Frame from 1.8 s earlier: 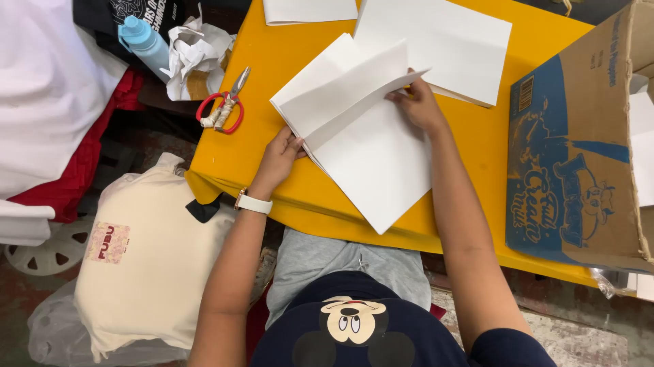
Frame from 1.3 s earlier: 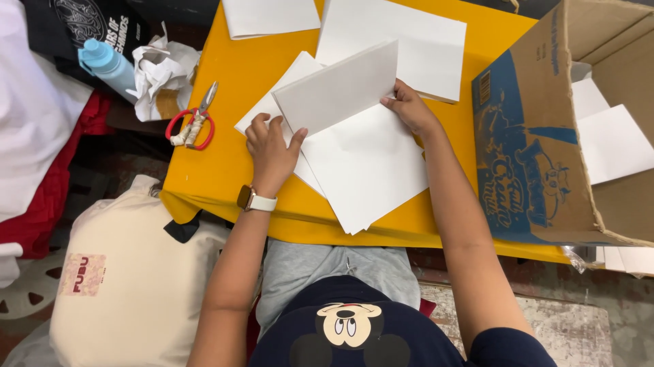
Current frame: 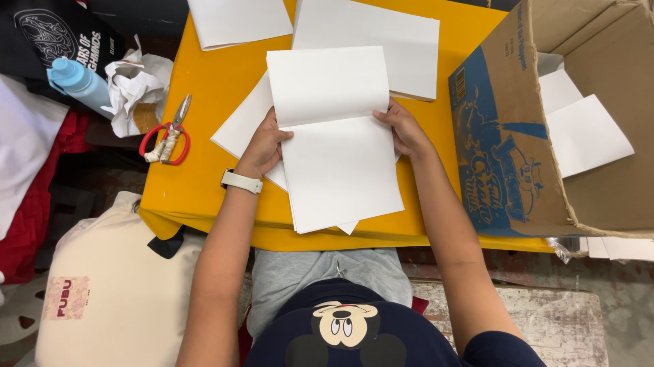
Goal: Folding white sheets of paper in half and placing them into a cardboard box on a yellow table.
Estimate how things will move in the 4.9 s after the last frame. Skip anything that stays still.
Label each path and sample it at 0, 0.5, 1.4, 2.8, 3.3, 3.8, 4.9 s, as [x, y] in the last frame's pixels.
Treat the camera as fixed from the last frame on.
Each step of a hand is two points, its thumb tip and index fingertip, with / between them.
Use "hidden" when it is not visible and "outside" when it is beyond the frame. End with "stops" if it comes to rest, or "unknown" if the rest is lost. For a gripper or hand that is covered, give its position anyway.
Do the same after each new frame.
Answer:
white paper sheets: [335, 133] [333, 123] [353, 143] [352, 167] [350, 164] [351, 163] [345, 154]
left hand: [295, 132]/[292, 99] [288, 111]/[284, 89] [324, 121]/[331, 138] [322, 143]/[319, 122] [315, 145]/[318, 127] [308, 187]/[297, 158] [305, 161]/[291, 141]
right hand: [369, 112]/[368, 98] [367, 115]/[368, 93] [381, 93]/[375, 87] [347, 123]/[341, 104] [308, 128]/[302, 107] [300, 132]/[307, 99] [343, 119]/[350, 82]

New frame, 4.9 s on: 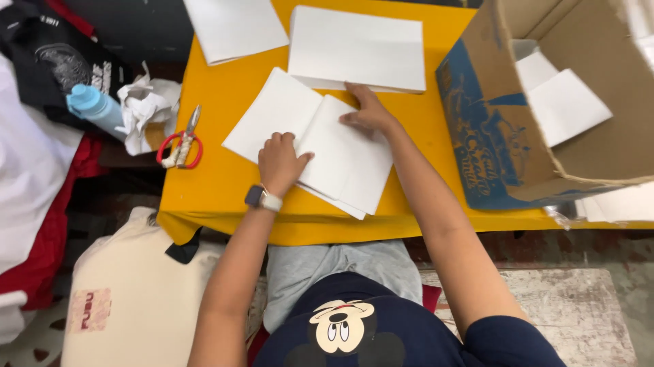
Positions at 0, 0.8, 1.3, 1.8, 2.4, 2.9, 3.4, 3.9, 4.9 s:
white paper sheets: [347, 153] [480, 106] [615, 58] [545, 102] [563, 110] stops
white paper sheets: [280, 117] [280, 117] [280, 117] [280, 117] [280, 117] [315, 145] [310, 137] [301, 136] [330, 153]
left hand: [311, 158]/[296, 142] [321, 121]/[320, 100] [266, 160]/[267, 151] [273, 169]/[275, 160] [235, 149]/[223, 137] [258, 144]/[242, 123] [251, 123]/[241, 98] [252, 105]/[240, 99] [270, 156]/[291, 139]

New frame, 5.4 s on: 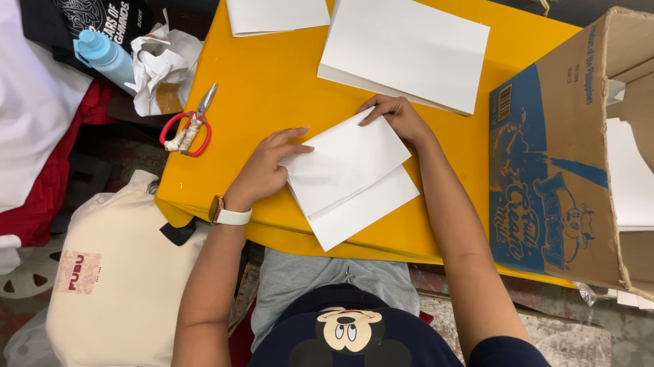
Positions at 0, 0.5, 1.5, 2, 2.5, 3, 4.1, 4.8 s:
white paper sheets: [349, 177] [343, 167] [360, 173] [364, 175] [361, 177] [367, 175] [367, 169] [362, 176]
left hand: [273, 167]/[312, 151] [288, 153]/[301, 125] [315, 186]/[344, 177] [319, 200]/[348, 186] [315, 214]/[348, 191] [322, 192]/[345, 171] [322, 196]/[332, 160] [330, 151]/[329, 125]
right hand: [372, 121]/[360, 122] [361, 111]/[349, 102] [358, 102]/[351, 98] [375, 125]/[378, 114] [375, 130]/[378, 121] [374, 128]/[376, 119] [316, 92]/[324, 122] [338, 62]/[343, 93]

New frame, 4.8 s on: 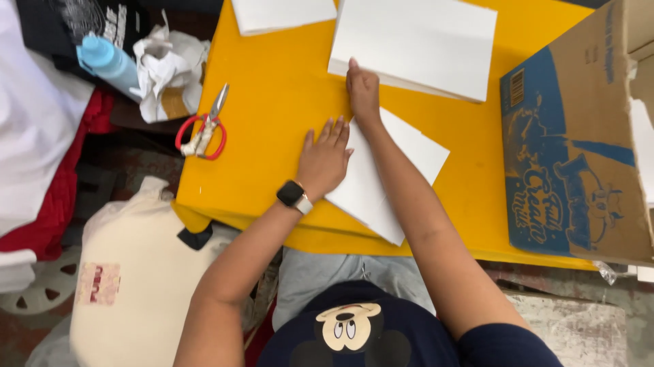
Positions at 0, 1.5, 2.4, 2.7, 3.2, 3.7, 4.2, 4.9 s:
white paper sheets: [380, 171] [381, 161] [571, 160] outside stops
white paper sheets: hidden hidden hidden hidden [421, 40] [414, 49] [381, 152] [460, 117]
left hand: [347, 148]/[345, 123] [335, 162]/[325, 155] [361, 84]/[362, 74] [357, 74]/[358, 64] [355, 65]/[359, 58] [358, 87]/[364, 84] [311, 132]/[280, 128] [319, 119]/[329, 106]
right hand: [352, 59]/[357, 90] [389, 102]/[397, 102] unknown

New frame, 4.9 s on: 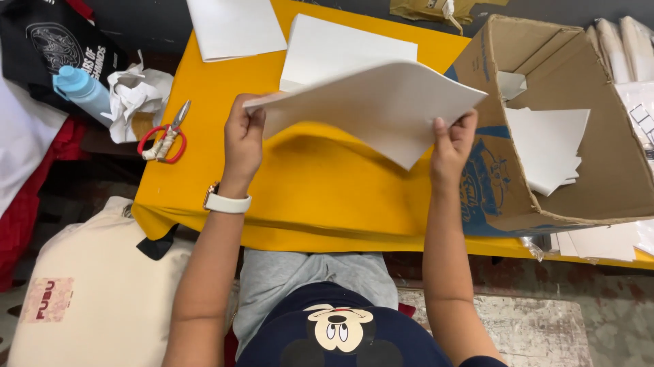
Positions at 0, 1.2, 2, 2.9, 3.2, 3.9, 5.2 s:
white paper sheets: [373, 107] [325, 149] [349, 161] [343, 161] [342, 159] [346, 152] [348, 164]
left hand: [258, 113]/[265, 101] [265, 123]/[263, 118] [352, 170]/[347, 165] [341, 169]/[344, 150] [341, 170]/[344, 151] [328, 163]/[338, 152] [312, 204]/[303, 182]
right hand: [437, 120]/[449, 112] [349, 169]/[346, 150] [361, 145]/[373, 127] [363, 144]/[378, 122] [359, 141]/[371, 120] [302, 92]/[316, 120] [317, 95]/[317, 121]

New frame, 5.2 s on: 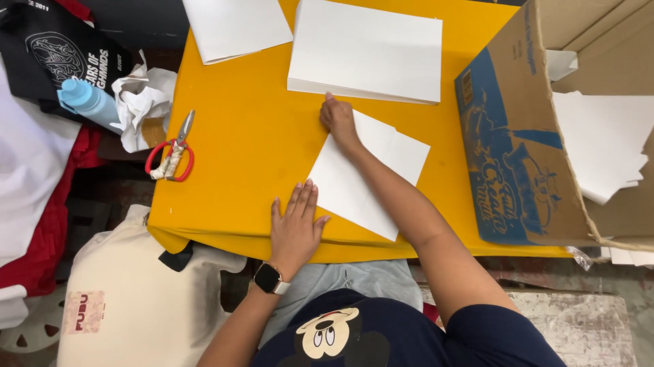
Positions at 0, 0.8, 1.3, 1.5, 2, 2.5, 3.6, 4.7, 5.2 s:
white paper sheets: [366, 171] [366, 163] [366, 168] [366, 165] [372, 162] hidden [608, 133] stops
white paper sheets: hidden hidden hidden hidden hidden hidden [371, 48] [347, 156] [357, 157]
left hand: [329, 215]/[317, 190] [325, 211]/[315, 185] [325, 206]/[317, 183] [315, 179]/[308, 178] [314, 168]/[309, 144] [298, 159]/[301, 153] [314, 82]/[317, 76] [301, 207]/[301, 202] [291, 160]/[264, 145]
right hand: [329, 91]/[330, 121] [309, 127]/[319, 153] [352, 61]/[353, 88] [358, 104]/[375, 106] [405, 133]/[405, 113] unknown

